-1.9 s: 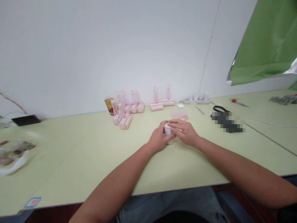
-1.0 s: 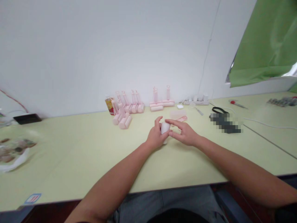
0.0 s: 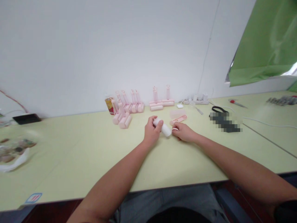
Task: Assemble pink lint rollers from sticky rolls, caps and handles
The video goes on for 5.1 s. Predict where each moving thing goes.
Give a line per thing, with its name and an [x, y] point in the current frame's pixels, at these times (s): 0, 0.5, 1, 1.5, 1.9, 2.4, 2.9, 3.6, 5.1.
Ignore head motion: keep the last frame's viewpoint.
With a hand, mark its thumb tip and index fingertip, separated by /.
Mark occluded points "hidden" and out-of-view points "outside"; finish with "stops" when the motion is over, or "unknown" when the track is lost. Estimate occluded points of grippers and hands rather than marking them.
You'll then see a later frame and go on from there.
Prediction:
small pink end cap: [175, 129] [177, 124] [175, 120] [170, 120] [171, 121] [168, 120] hidden hidden hidden
pink roller frame: [179, 120] [179, 120] [179, 120] [179, 120] [179, 120] [179, 120] [178, 120] [182, 124] [173, 140]
left hand: [162, 121]/[158, 118] [165, 123]/[160, 118] [168, 130]/[165, 125] [172, 133]/[170, 125] [173, 133]/[170, 125] [173, 134]/[169, 124] [171, 131]/[162, 117] [172, 132]/[163, 118] [168, 126]/[165, 121]
right hand: [173, 131]/[173, 132] [176, 120]/[171, 124] [177, 118]/[173, 118] [173, 125]/[168, 116] [172, 128]/[171, 113] [171, 132]/[173, 112] [183, 120]/[182, 115] [183, 119]/[182, 119] [173, 126]/[169, 117]

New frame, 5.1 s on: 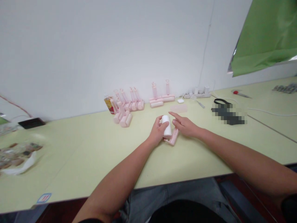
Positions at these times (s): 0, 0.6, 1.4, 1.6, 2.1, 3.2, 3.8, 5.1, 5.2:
white sticky roll: [167, 126] [170, 128] [169, 126] [169, 128] [170, 128] [171, 130] [172, 132] stops
pink roller frame: [174, 137] [175, 136] [175, 133] [175, 134] [177, 136] [178, 137] stops
left hand: [169, 122]/[165, 117] [173, 125]/[169, 120] [172, 126]/[170, 117] [172, 128]/[171, 119] [177, 132]/[171, 119] [177, 134]/[176, 124] [176, 138]/[175, 117] [178, 142]/[177, 118] [176, 138]/[171, 116]
right hand: [174, 122]/[169, 113] [173, 119]/[171, 123] [174, 117]/[170, 118] [174, 118]/[170, 117] [174, 120]/[169, 119] [175, 119]/[172, 122] [176, 117]/[172, 119] [179, 117]/[172, 120] [180, 115]/[173, 116]

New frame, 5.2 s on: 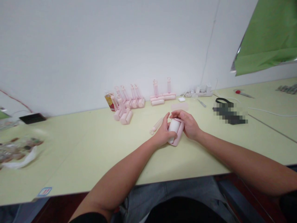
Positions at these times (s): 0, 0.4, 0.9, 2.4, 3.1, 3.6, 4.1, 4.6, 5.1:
white sticky roll: [174, 129] [167, 122] [177, 114] [181, 111] [179, 112] [178, 114] [177, 115] stops
pink roller frame: [179, 133] [173, 121] [171, 116] [176, 114] [174, 116] [173, 118] [173, 119] [172, 118] [171, 118]
pink roller handle: [156, 126] hidden hidden [168, 119] [167, 121] [167, 122] [167, 124] [165, 123] [165, 122]
left hand: [176, 136]/[171, 114] [169, 120]/[165, 109] [167, 120]/[165, 114] [169, 123]/[169, 118] [169, 124]/[168, 119] [169, 125]/[168, 121] [169, 126]/[168, 122] [167, 124]/[166, 122] [167, 124]/[165, 122]
right hand: [180, 113]/[173, 114] [171, 120]/[165, 120] [175, 118]/[171, 117] [178, 115]/[177, 112] [176, 117]/[176, 114] [174, 119]/[175, 116] [174, 119]/[174, 117] [184, 111]/[185, 102] [184, 110]/[185, 104]

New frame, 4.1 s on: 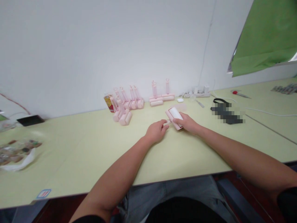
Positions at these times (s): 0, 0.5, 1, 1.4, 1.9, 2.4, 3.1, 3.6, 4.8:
white sticky roll: [176, 116] [175, 115] [174, 115] [173, 114] [173, 114] [171, 114] [171, 113] hidden hidden
pink roller frame: [172, 120] [171, 119] [170, 118] [169, 118] [169, 117] [168, 117] [167, 116] [166, 115] [166, 109]
pink roller handle: [166, 125] [164, 123] [164, 122] [163, 122] [163, 122] [162, 122] [161, 121] [161, 121] [174, 97]
translucent roller cover: [181, 107] [181, 107] [181, 107] [181, 109] [176, 110] [174, 109] [172, 110] [170, 111] [165, 113]
left hand: [168, 126]/[167, 123] [167, 125]/[165, 123] [166, 124]/[165, 123] [165, 124]/[164, 123] [164, 124]/[163, 123] [164, 123]/[163, 122] [163, 122]/[162, 122] [163, 123]/[162, 121] [172, 130]/[172, 129]
right hand: [173, 120]/[173, 118] [182, 112]/[183, 103] [182, 110]/[184, 105] [180, 114]/[181, 109] [179, 110]/[181, 110] [180, 109]/[183, 110] [178, 114]/[178, 110] [173, 123]/[170, 110] [168, 104]/[170, 104]

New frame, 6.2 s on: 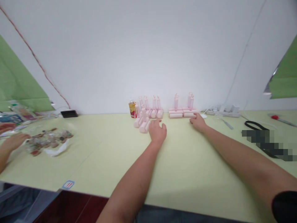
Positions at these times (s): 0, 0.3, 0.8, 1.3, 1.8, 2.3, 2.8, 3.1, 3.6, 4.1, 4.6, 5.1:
pink roller head with roll: hidden [145, 123] [163, 122] [187, 130] [189, 131] stops
pink roller handle: hidden hidden hidden [176, 122] [176, 127] [176, 129] [176, 130] [176, 130] [176, 130] [176, 130] stops
translucent roller cover: hidden hidden [168, 122] [193, 132] [196, 132] stops
left hand: [163, 125]/[161, 123] [148, 126]/[141, 122] [168, 127]/[162, 125] [192, 140]/[188, 134] [189, 138]/[187, 136] [190, 140]/[187, 142] [191, 140]/[190, 141] [191, 140]/[191, 140] [192, 141]/[190, 142] [192, 141]/[190, 142] [192, 141]/[190, 142] [190, 137]/[188, 139]

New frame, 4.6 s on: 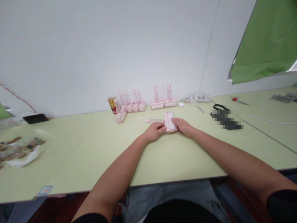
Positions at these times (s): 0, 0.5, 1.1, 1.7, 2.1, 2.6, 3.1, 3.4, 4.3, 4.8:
pink roller head with roll: [167, 122] [167, 122] [164, 122] [163, 122] [163, 124] [163, 125] [163, 125] [163, 125] [162, 125] [161, 124]
pink roller handle: [154, 121] [154, 119] [151, 116] [151, 115] [149, 116] [145, 116] [141, 122] [140, 122] [141, 125] [141, 125]
left hand: [167, 128]/[167, 130] [166, 126]/[165, 128] [162, 121]/[164, 121] [160, 119]/[161, 121] [158, 118]/[158, 121] [149, 124]/[146, 126] [145, 127]/[139, 127] [146, 127]/[138, 127] [165, 121]/[162, 126] [163, 121]/[160, 125]

